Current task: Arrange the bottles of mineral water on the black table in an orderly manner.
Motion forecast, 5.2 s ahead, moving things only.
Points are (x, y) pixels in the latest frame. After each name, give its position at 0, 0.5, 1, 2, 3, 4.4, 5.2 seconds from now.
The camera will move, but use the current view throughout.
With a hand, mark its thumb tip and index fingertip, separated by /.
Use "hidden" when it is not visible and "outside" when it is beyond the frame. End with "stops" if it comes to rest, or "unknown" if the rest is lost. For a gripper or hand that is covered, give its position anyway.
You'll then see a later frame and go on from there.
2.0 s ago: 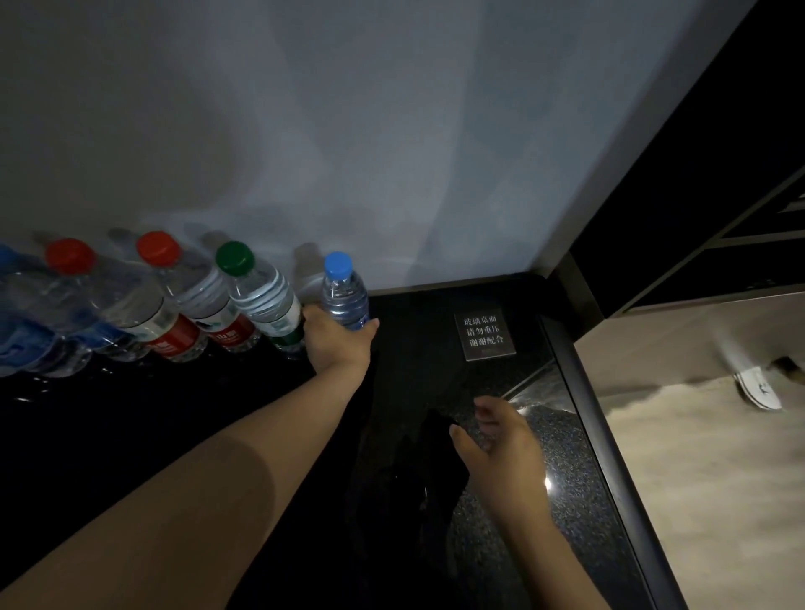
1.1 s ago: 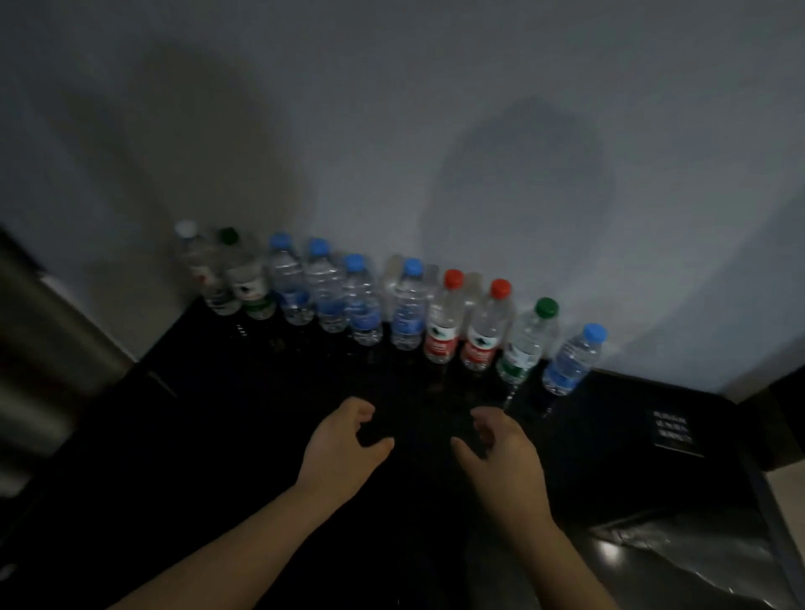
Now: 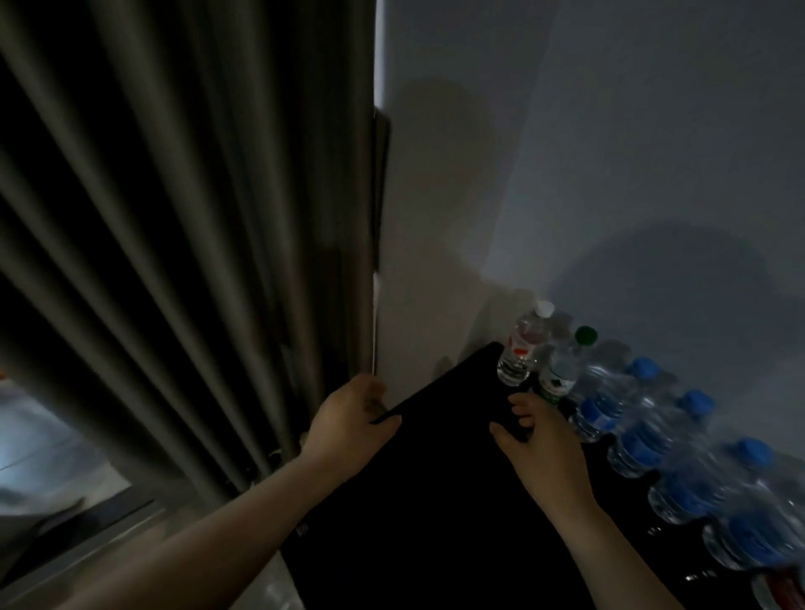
left hand: (399, 418)/(387, 391) (398, 364)/(395, 346) (489, 359)/(481, 334) (519, 372)/(518, 346) (516, 372)/(514, 351) (525, 372)/(522, 351) (524, 376)/(518, 352)
right hand: (490, 422)/(505, 395) (481, 364)/(496, 351) (528, 311)/(547, 296) (550, 315)/(546, 300) (527, 312)/(542, 305) (531, 303)/(556, 309) (534, 305)/(556, 308)

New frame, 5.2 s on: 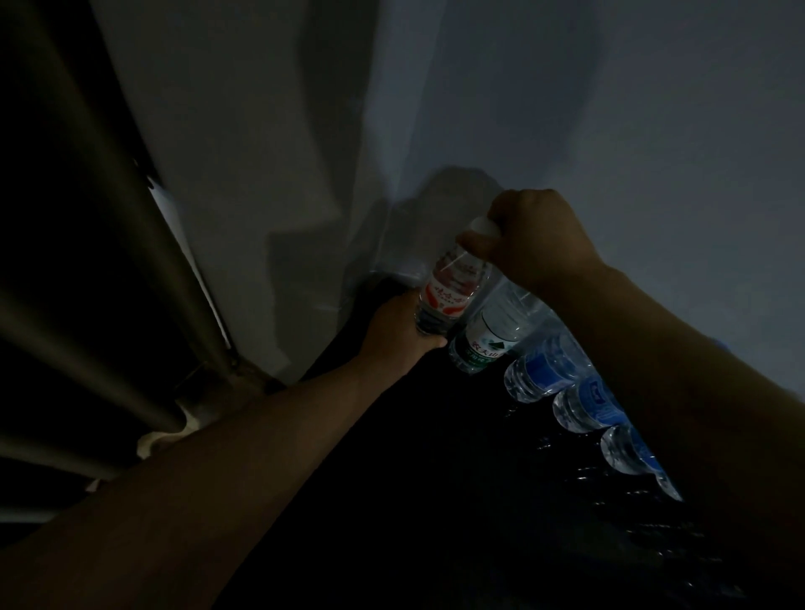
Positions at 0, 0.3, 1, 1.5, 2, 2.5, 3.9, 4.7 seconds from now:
green-capped water bottle: (494, 327) (494, 327) (504, 323) (502, 318) (497, 314) (501, 316) (512, 314) (512, 314)
blue-capped water bottle: (548, 366) (548, 366) (548, 366) (548, 366) (548, 366) (548, 366) (574, 345) (570, 347)
left hand: (447, 341)/(431, 300) (423, 362)/(412, 324) (474, 396)/(455, 353) (495, 389)/(464, 349) (492, 388)/(462, 343) (496, 389)/(460, 343) (559, 395)/(534, 361) (544, 397)/(526, 358)
right hand: (461, 230)/(494, 229) (482, 225)/(513, 198) (543, 284)/(547, 269) (549, 280)/(543, 266) (541, 274)/(535, 259) (546, 276)/(539, 247) (631, 323)/(619, 288) (629, 331)/(618, 291)

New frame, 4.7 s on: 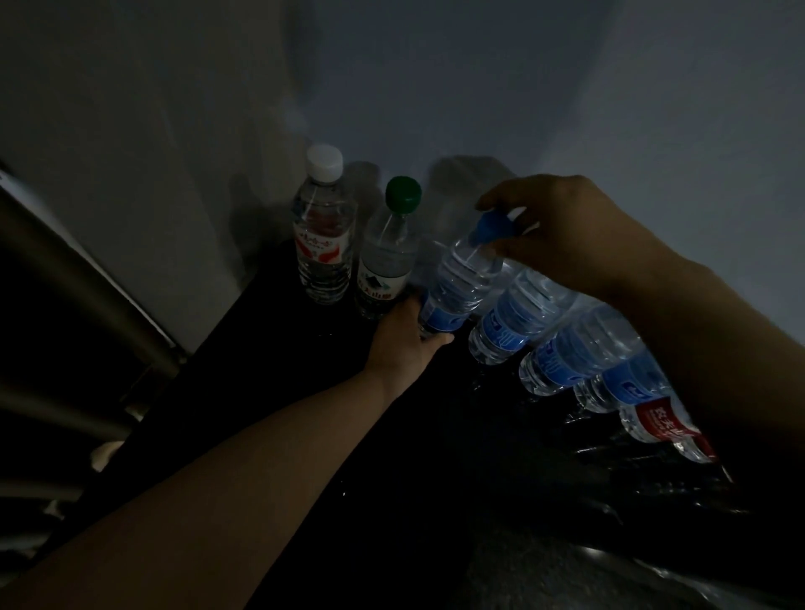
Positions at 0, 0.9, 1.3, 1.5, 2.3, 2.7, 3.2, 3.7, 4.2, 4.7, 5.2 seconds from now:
left hand: (450, 334)/(432, 298) (453, 331)/(430, 309) (446, 332)/(425, 314) (445, 334)/(427, 321) (443, 348)/(407, 307) (439, 352)/(411, 314) (457, 371)/(436, 341) (500, 367)/(472, 332) (506, 363)/(484, 327) (503, 353)/(484, 334) (493, 357)/(474, 344)
right hand: (491, 244)/(477, 203) (488, 235)/(478, 200) (482, 232)/(478, 208) (486, 236)/(482, 207) (486, 234)/(481, 202) (476, 234)/(478, 191) (563, 241)/(570, 212) (554, 252)/(579, 248) (562, 264)/(569, 230) (560, 262)/(566, 232) (546, 260)/(548, 230)

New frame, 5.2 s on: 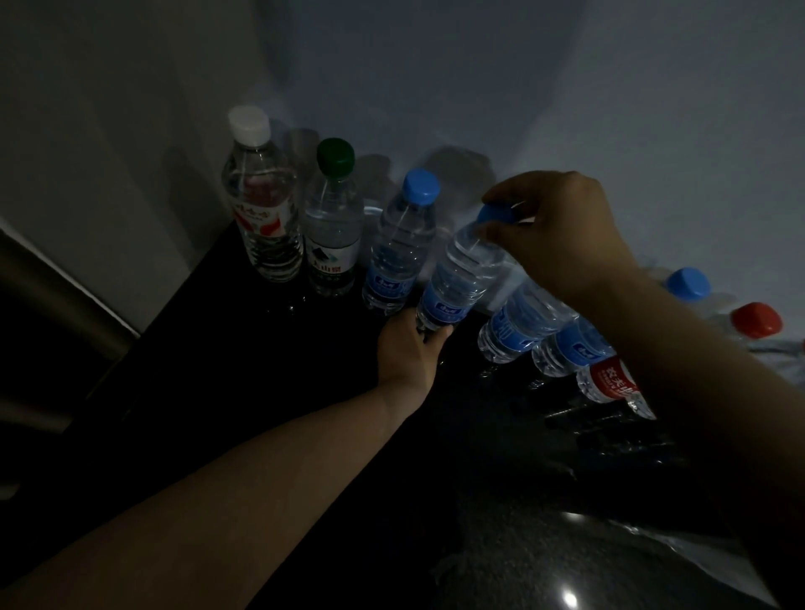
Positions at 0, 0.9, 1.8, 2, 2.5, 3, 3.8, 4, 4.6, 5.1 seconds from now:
blue-capped water bottle: (523, 319) (523, 319) (523, 319) (537, 305) (535, 301) (535, 304) (525, 301) (520, 299) (509, 293) (512, 292)
left hand: (448, 326)/(430, 316) (441, 329)/(422, 315) (510, 368)/(480, 325) (520, 362)/(497, 325) (526, 357)/(500, 319) (525, 368)/(502, 328) (513, 355)/(488, 328) (508, 352)/(481, 338) (498, 349)/(472, 339) (498, 349)/(473, 338)
right hand: (483, 221)/(486, 190) (477, 227)/(486, 184) (594, 275)/(593, 225) (592, 277)/(589, 231) (587, 277)/(586, 237) (578, 275)/(589, 244) (568, 269)/(566, 233) (559, 266)/(558, 233) (547, 256)/(548, 221) (544, 257)/(547, 222)

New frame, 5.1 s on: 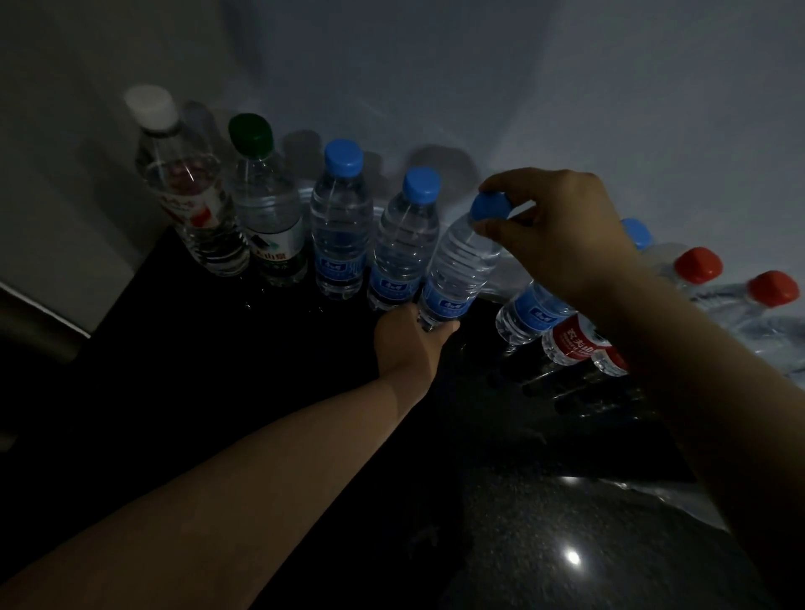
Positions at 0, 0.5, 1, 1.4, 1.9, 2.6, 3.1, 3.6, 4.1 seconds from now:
blue-capped water bottle: (535, 311) (535, 311) (535, 311) (535, 311) (535, 311) (535, 311) (556, 284) (556, 279) (550, 286)
left hand: (457, 321)/(433, 314) (457, 326)/(433, 314) (455, 353)/(432, 314) (516, 409)/(501, 342) (601, 436)/(589, 367) (584, 378)/(547, 333) (558, 347)/(524, 304) (550, 336)/(529, 298) (535, 336)/(517, 299)
right hand: (478, 220)/(480, 184) (480, 220)/(484, 181) (557, 253)/(571, 216) (709, 387)/(733, 337) outside (719, 320)/(718, 278) (631, 245)/(634, 205) (634, 239)/(621, 216) (618, 248)/(607, 225)

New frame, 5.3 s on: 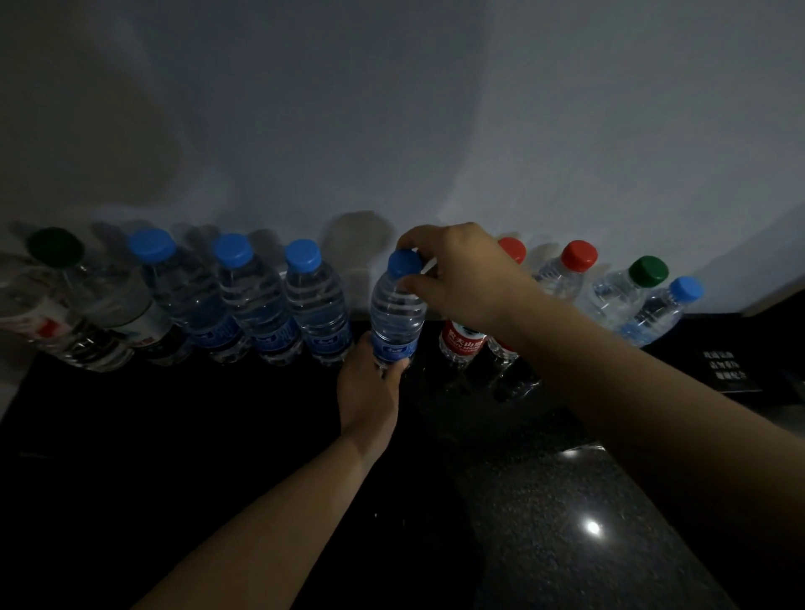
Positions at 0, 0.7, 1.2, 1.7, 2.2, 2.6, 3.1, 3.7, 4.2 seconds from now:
blue-capped water bottle: (398, 311) (384, 301) stops
red-capped water bottle: (465, 333) (465, 333) (465, 333) (465, 333) (465, 333) (487, 304) (481, 302) (478, 304) (460, 310)
left hand: (402, 356)/(385, 333) (389, 349)/(376, 352) (390, 348)/(378, 349) (384, 368)/(358, 364) (437, 398)/(417, 374) (470, 364)/(438, 331) (486, 353)/(452, 325) (482, 353)/(452, 328) (464, 359)/(433, 341)
right hand: (403, 275)/(398, 246) (384, 264)/(382, 233) (388, 264)/(387, 234) (423, 290)/(420, 237) (526, 301)/(528, 269) (483, 263)/(510, 243) (492, 267)/(498, 243) (491, 265)/(496, 245) (468, 274)/(477, 252)

